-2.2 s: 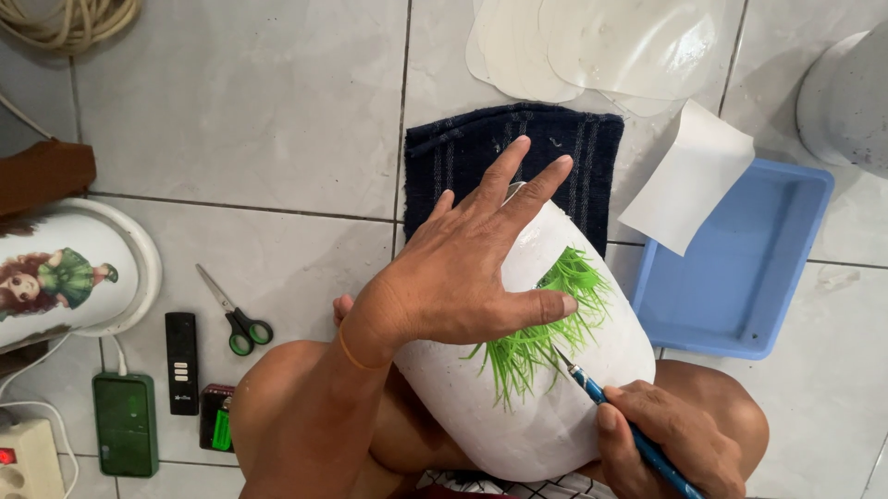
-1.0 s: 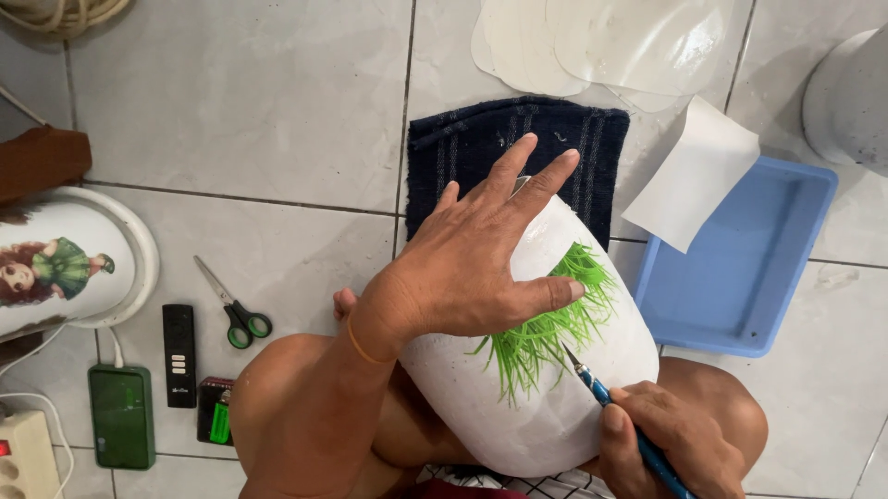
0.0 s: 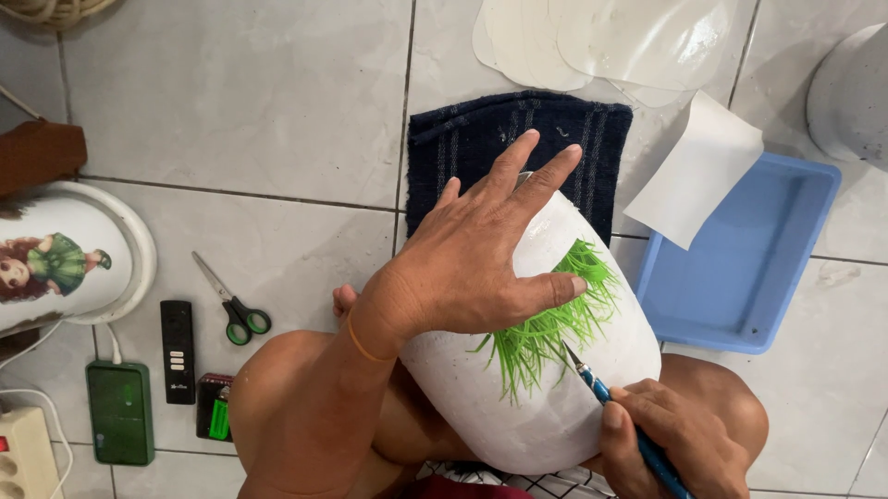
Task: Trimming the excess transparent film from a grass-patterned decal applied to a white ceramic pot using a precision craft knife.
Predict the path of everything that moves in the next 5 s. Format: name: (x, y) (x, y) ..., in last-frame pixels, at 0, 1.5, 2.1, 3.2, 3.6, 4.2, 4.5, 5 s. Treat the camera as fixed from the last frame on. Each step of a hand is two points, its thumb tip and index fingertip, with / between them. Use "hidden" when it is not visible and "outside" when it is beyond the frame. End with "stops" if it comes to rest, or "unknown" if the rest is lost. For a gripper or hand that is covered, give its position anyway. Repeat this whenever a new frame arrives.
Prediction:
blue craft knife: (633, 428) (670, 427) (672, 436) (708, 429) (696, 404) (696, 387) stops
right hand: (608, 406)/(615, 408) (625, 407)/(633, 400) (632, 415)/(639, 406) (656, 398)/(668, 382) (643, 385)/(645, 368) (644, 374)/(647, 353) stops

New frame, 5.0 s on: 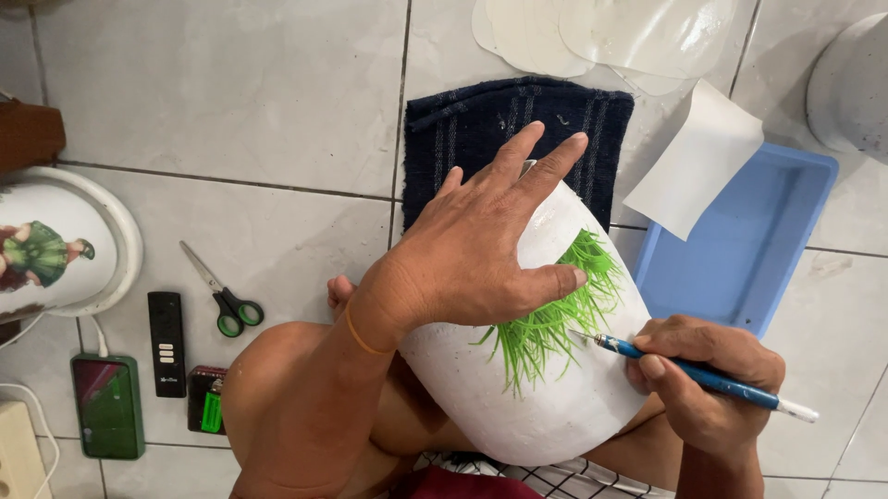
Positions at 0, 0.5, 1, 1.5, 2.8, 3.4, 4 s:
blue craft knife: (694, 374) (696, 384) (695, 416) (663, 444) (652, 449) (685, 454) (661, 435)
right hand: (644, 362)/(644, 346) (647, 365)/(646, 353) (641, 383)/(652, 364) (619, 410)/(626, 398) (630, 421)/(637, 416) (664, 426)/(667, 414) (615, 404)/(628, 391)

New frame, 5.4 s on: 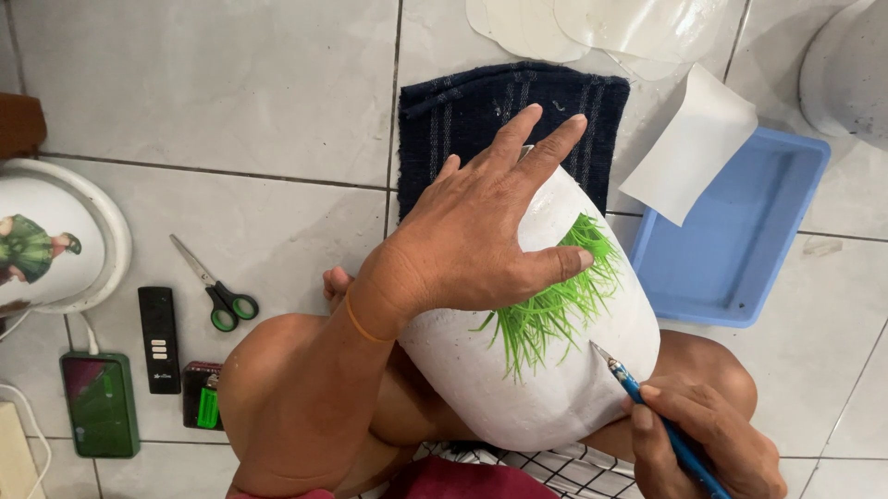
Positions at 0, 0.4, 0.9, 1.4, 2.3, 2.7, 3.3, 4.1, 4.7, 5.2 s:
white ceramic pot with grass decal: (530, 309) (531, 307) (536, 306) (535, 305) (537, 305) (555, 310) (538, 293) (565, 316) (549, 295) (549, 290)
blue craft knife: (673, 437) (686, 444) (707, 439) (654, 435) (657, 436) (684, 429) (726, 427) (719, 428) (756, 425) (676, 424)
left hand: (579, 261)/(571, 123) (579, 261)/(573, 123) (581, 262)/(575, 124) (577, 264)/(574, 123) (576, 263)/(572, 124) (574, 279)/(592, 128) (597, 416)/(636, 408) (521, 184)/(523, 119) (538, 180)/(507, 104) (540, 185)/(513, 109)
right hand: (639, 410)/(649, 399) (655, 418)/(661, 416) (678, 418)/(688, 400) (631, 397)/(644, 403) (647, 414)/(649, 405) (675, 416)/(700, 396) (712, 398)/(728, 393) (729, 416)/(735, 385) (742, 360)/(767, 361) (639, 378)/(655, 376)

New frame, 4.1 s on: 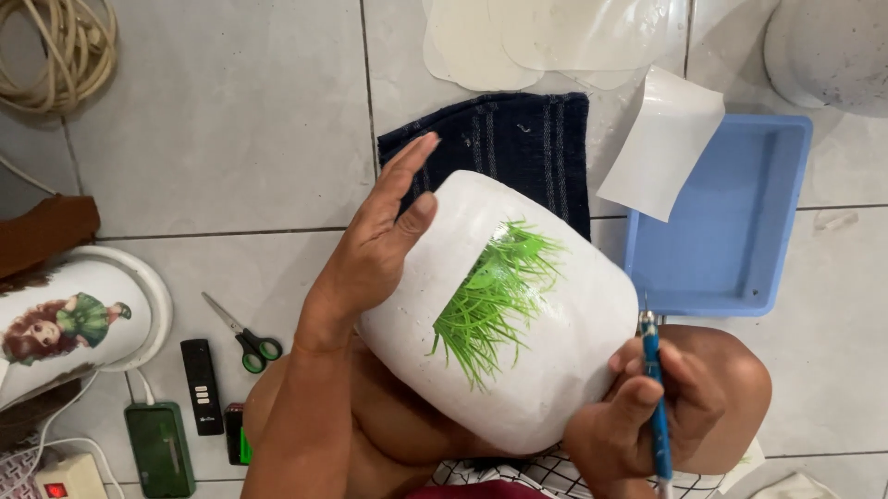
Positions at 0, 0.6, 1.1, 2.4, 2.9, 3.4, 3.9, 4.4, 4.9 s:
white ceramic pot with grass decal: (498, 312) (484, 295) (479, 289) (476, 286) (475, 285) stops
blue craft knife: (656, 402) (687, 394) (617, 403) (606, 404) (604, 407) (622, 416) (677, 336) stops
right hand: (658, 387)/(672, 360) (668, 332)/(688, 330) (581, 363)/(594, 359) (578, 365)/(584, 369) (582, 373)/(592, 372) (599, 379)/(603, 372) (607, 326)/(617, 309) stops

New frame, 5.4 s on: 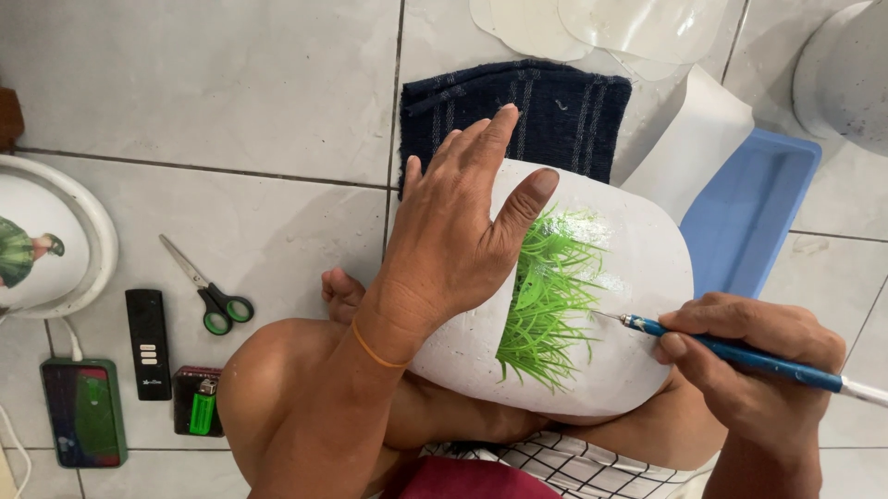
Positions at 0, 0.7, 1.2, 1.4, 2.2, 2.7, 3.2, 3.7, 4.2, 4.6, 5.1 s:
blue craft knife: (746, 358) (751, 346) (759, 347) (764, 346) (730, 411) (684, 421) (681, 420) (679, 422) (684, 423) (762, 327) (751, 303)
right hand: (657, 348)/(676, 321) (672, 337)/(682, 313) (682, 335)/(686, 315) (685, 332)/(690, 319) (671, 363)/(687, 360) (639, 360)/(656, 374) (641, 355)/(652, 374) (639, 357)/(657, 376) (648, 356)/(657, 372) (691, 325)/(698, 305) (679, 305)/(681, 286)

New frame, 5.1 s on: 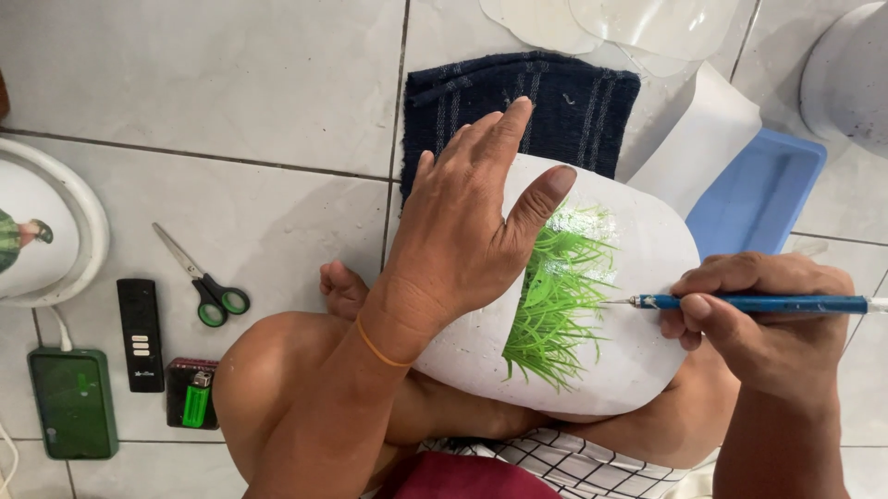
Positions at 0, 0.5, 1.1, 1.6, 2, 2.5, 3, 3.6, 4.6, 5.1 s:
blue craft knife: (758, 304) (755, 297) (753, 291) (754, 289) (790, 324) (734, 404) (730, 401) (743, 396) (758, 391) (750, 371)
right hand: (684, 304)/(686, 285) (684, 303)/(683, 284) (678, 300)/(679, 283) (680, 296)/(683, 283) (747, 318)/(736, 301) (666, 343)/(682, 343) (658, 340)/(681, 341) (671, 342)/(688, 340) (683, 348)/(699, 342) (667, 337)/(679, 326)

